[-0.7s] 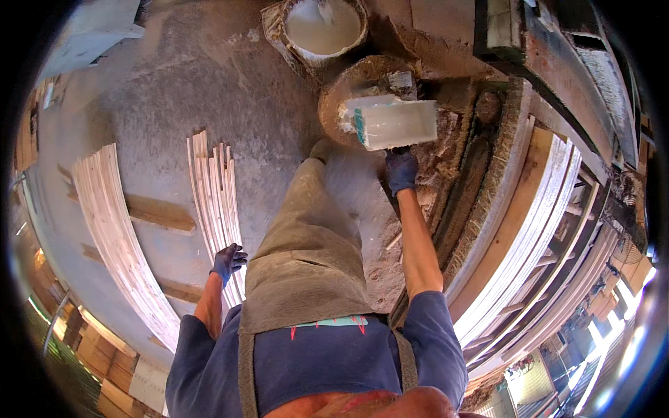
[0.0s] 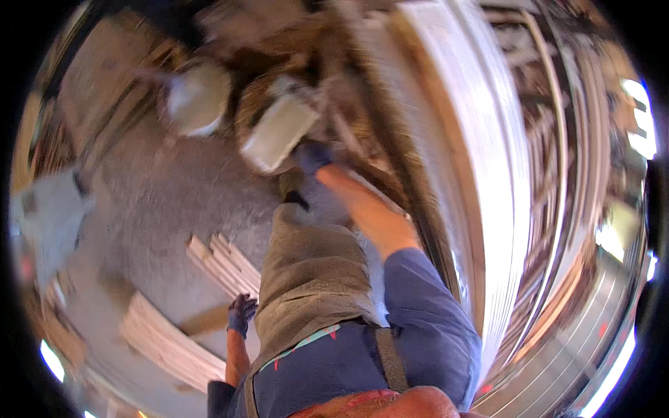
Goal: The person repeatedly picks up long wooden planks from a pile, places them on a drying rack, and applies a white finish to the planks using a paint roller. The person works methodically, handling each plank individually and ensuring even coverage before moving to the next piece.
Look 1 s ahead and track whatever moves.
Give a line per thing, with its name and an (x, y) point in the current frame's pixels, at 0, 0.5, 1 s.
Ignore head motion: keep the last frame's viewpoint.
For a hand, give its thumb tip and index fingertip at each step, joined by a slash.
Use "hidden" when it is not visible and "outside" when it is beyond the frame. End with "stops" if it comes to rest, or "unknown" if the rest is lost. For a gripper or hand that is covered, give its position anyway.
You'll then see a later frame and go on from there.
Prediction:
white-coated hopper roller with handle: (280, 133) (265, 133) (278, 132)
left hand: (239, 293)/(247, 293) (236, 307)/(239, 305) (222, 167)/(225, 157)
right hand: (294, 144)/(294, 142) (280, 139)/(279, 135) (371, 247)/(368, 243)

